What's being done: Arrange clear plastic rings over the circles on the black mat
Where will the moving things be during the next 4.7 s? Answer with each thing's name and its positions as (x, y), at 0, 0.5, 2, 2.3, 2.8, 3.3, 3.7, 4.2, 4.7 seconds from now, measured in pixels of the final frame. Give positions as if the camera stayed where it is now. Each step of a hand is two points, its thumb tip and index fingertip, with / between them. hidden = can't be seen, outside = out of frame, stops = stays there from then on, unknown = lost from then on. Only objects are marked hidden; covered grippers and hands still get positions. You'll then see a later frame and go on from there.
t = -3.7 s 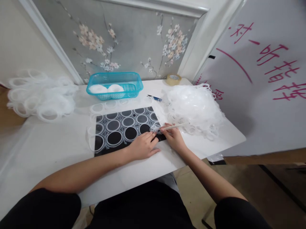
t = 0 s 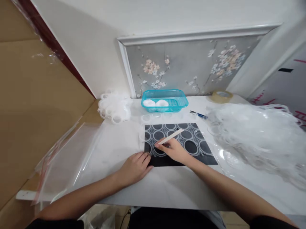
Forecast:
white stick-handled craft knife: (170, 137) (160, 141) (179, 146) (178, 147) (207, 126) (196, 147) (188, 174) (220, 136) (208, 140)
small bunch of clear plastic rings: hidden hidden hidden hidden hidden hidden hidden (187, 134) (179, 141)
left hand: (154, 166)/(152, 157) (149, 164)/(146, 159) (162, 182)/(161, 164) (161, 181)/(161, 164) (160, 184)/(161, 164) (180, 182)/(177, 162) (179, 180)/(177, 160) (180, 175)/(178, 159) (182, 144)/(182, 148)
right hand: (156, 143)/(155, 145) (149, 150)/(148, 153) (164, 152)/(162, 153) (164, 152)/(162, 152) (184, 125)/(180, 123) (179, 149)/(177, 151) (179, 153)/(174, 152) (197, 135)/(192, 136) (186, 142)/(183, 142)

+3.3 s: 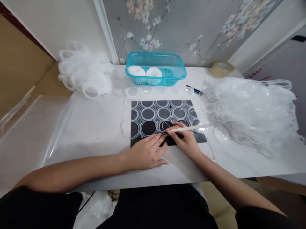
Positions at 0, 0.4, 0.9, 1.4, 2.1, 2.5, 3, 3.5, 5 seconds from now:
white stick-handled craft knife: (188, 128) (176, 156) (219, 116) (206, 121) (201, 133) (229, 106) (209, 122) (224, 131) (275, 106)
small bunch of clear plastic rings: hidden hidden (179, 114) (171, 122) (172, 123) (186, 110) (197, 131) (203, 135) hidden
left hand: (168, 164)/(166, 144) (167, 162)/(166, 141) (169, 158)/(167, 142) (174, 126)/(173, 129) (168, 128)/(170, 132) (172, 130)/(166, 139) (193, 128)/(193, 123) (195, 124)/(191, 118) (178, 152)/(179, 137)
right hand: (169, 131)/(166, 132) (168, 135)/(163, 134) (191, 115)/(185, 116) (179, 123)/(175, 124) (188, 116)/(180, 115) (205, 105)/(202, 106) (210, 121)/(208, 121) (227, 128)/(216, 134) (236, 98)/(222, 100)

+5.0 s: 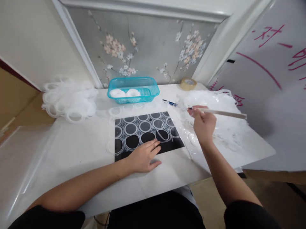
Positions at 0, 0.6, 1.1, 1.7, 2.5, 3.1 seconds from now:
white stick-handled craft knife: (218, 113) (176, 132) (177, 128) (177, 130) (173, 134) (177, 131)
left hand: (161, 162)/(161, 148) (157, 136)/(156, 134) (157, 132)/(157, 136) (158, 134)/(157, 137) stops
right hand: (193, 109)/(187, 111) (164, 136)/(161, 139) (163, 130)/(160, 133) (163, 132)/(160, 134) (160, 135)/(156, 140) (163, 133)/(160, 139)

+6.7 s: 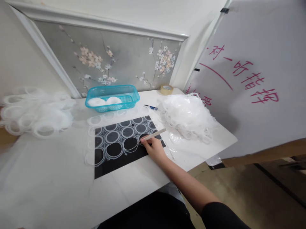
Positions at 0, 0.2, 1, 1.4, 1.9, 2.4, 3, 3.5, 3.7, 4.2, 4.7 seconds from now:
white stick-handled craft knife: (153, 135) (151, 137) (157, 135) (157, 136) (156, 139) (151, 143) (179, 127) (170, 132) (170, 133) (170, 137) (194, 113)
right hand: (142, 139)/(140, 143) (143, 139)/(141, 142) (145, 140)/(144, 142) (145, 140)/(144, 142) (145, 142)/(143, 144) (152, 137)/(147, 137) (179, 125)/(179, 126) (160, 135)/(159, 137) (160, 136)/(159, 137) (160, 139)/(156, 140) (179, 112)/(175, 113)

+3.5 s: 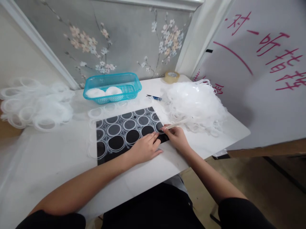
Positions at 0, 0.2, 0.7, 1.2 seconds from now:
white stick-handled craft knife: (174, 125) (174, 126) (174, 130) (203, 104)
right hand: (163, 128)/(162, 130) (163, 129)/(162, 130) (163, 132)/(159, 132) (185, 102)/(181, 104)

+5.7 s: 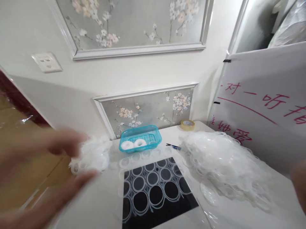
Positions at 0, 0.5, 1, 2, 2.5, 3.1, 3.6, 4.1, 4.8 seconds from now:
white stick-handled craft knife: hidden hidden (174, 138) (164, 144) (156, 154) (164, 156) (167, 160) (160, 181) (172, 165)
small bunch of clear plastic rings: hidden hidden (164, 156) (153, 162) (132, 158) (149, 168) (151, 169) (134, 178) (144, 171)

